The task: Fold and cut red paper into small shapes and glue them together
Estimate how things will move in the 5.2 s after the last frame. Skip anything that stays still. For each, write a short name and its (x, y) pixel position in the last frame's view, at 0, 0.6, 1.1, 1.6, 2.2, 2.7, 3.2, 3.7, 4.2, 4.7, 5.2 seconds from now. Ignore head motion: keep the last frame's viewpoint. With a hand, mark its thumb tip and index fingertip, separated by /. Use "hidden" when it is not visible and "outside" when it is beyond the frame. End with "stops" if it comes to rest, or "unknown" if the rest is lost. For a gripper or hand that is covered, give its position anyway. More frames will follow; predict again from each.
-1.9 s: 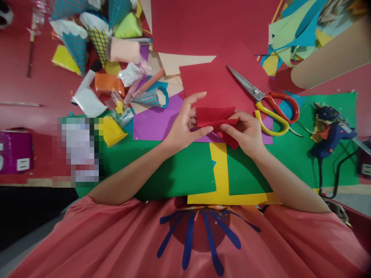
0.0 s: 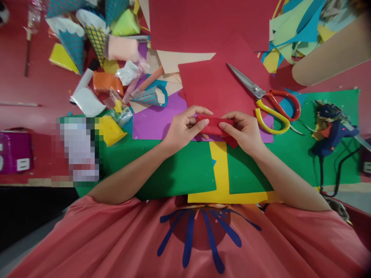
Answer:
left hand: (212, 121)/(211, 115) (211, 119)/(213, 115) (208, 116)/(210, 111) (208, 115)/(209, 111) (210, 116)/(211, 112) (211, 124)/(215, 126) (217, 130)/(212, 119) (211, 127)/(203, 128) (213, 124)/(202, 128) (211, 123)/(202, 125) (210, 119)/(199, 124)
right hand: (217, 124)/(219, 122) (219, 121)/(222, 120) (225, 114)/(227, 118) (225, 115)/(228, 118) (225, 115)/(228, 119) (218, 127)/(219, 131) (218, 126)/(223, 132) (218, 123)/(223, 130) (218, 123)/(224, 130) (217, 125)/(222, 131) (216, 127)/(222, 134)

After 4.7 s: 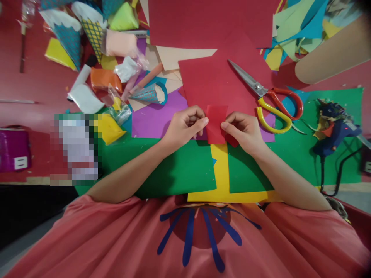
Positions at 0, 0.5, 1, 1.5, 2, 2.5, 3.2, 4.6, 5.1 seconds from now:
small red paper piece: (216, 124) (214, 126) (213, 127) (213, 127) (214, 125) (216, 123) (219, 121) (221, 117) (221, 117)
left hand: (212, 121)/(202, 124) (211, 117)/(200, 123) (210, 114)/(199, 119) (210, 111)/(200, 117) (217, 122)/(200, 134) (217, 122)/(200, 133) (218, 122)/(204, 132) stops
right hand: (218, 124)/(223, 130) (216, 126)/(223, 132) (216, 126)/(223, 133) (216, 127)/(223, 134) (218, 124)/(224, 133) (220, 121)/(226, 131) (221, 117)/(230, 127) (224, 116)/(232, 121) (225, 116)/(232, 122)

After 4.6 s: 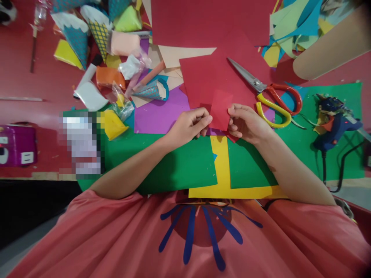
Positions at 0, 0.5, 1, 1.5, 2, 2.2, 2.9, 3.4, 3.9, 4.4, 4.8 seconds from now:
small red paper piece: (220, 110) (220, 110) (220, 113) (220, 112) (219, 112) (219, 113) (219, 111) (217, 117) (212, 116) (213, 114) (207, 108)
left hand: (218, 116)/(205, 127) (218, 117)/(204, 128) (218, 118)/(203, 129) (217, 116)/(203, 127) (216, 113)/(202, 125) (216, 112)/(202, 125) (216, 114)/(202, 127) (221, 131)/(207, 123) (212, 121)/(209, 110) (213, 111)/(209, 116) (207, 106)/(210, 103)
right hand: (224, 110)/(232, 115) (224, 110)/(232, 115) (221, 110)/(230, 116) (221, 110)/(228, 117) (223, 111)/(225, 115) (221, 109)/(226, 115) (223, 110)/(229, 115) (216, 121)/(225, 127) (222, 116)/(232, 123) (221, 112)/(227, 115) (224, 119)/(218, 98)

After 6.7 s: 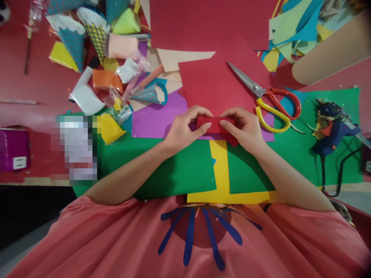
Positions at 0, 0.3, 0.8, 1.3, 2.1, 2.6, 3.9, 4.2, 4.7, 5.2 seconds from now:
left hand: (210, 124)/(210, 117) (210, 123)/(211, 116) (212, 127)/(212, 114) (213, 127)/(217, 124) (211, 127)/(215, 120) (210, 122)/(211, 113) (210, 120)/(206, 102) (209, 118)/(204, 102) (206, 116)/(200, 101) (204, 112)/(198, 104)
right hand: (219, 122)/(218, 119) (219, 122)/(218, 119) (217, 124)/(216, 123) (218, 125)/(217, 128) (217, 126)/(219, 131) (216, 131)/(221, 136) (219, 124)/(225, 130) (218, 126)/(225, 132) (217, 128)/(224, 133) (216, 129)/(224, 133)

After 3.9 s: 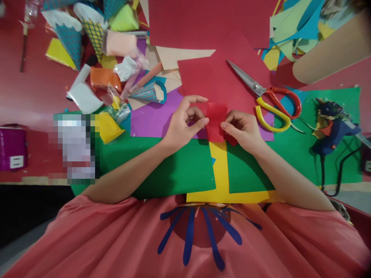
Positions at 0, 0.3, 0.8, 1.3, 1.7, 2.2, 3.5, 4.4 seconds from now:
left hand: (210, 119)/(206, 101) (209, 117)/(204, 100) (206, 115)/(200, 100) (204, 111)/(198, 102) (216, 122)/(202, 127) (211, 118)/(197, 127) (216, 122)/(199, 131) (214, 120)/(200, 129)

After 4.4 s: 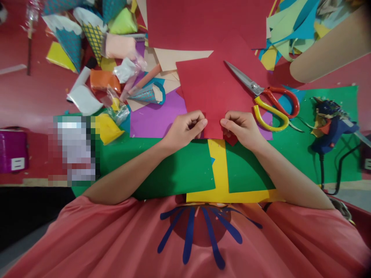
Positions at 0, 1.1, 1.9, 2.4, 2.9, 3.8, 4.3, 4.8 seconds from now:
small red paper piece: (213, 120) (213, 142) (210, 118) (210, 122) (210, 119) (214, 118) (218, 116) (221, 122)
left hand: (212, 120)/(199, 129) (210, 139)/(198, 144) (197, 110)/(192, 122) (197, 113)/(192, 124) (209, 129)/(206, 113) (211, 122)/(208, 113) (209, 121)/(208, 116) (209, 128)/(218, 118)
right hand: (216, 120)/(226, 131) (212, 133)/(217, 135) (224, 111)/(229, 118) (212, 135)/(210, 110) (211, 133)/(209, 112) (219, 118)/(218, 108) (219, 117)/(219, 114) (222, 113)/(225, 116)

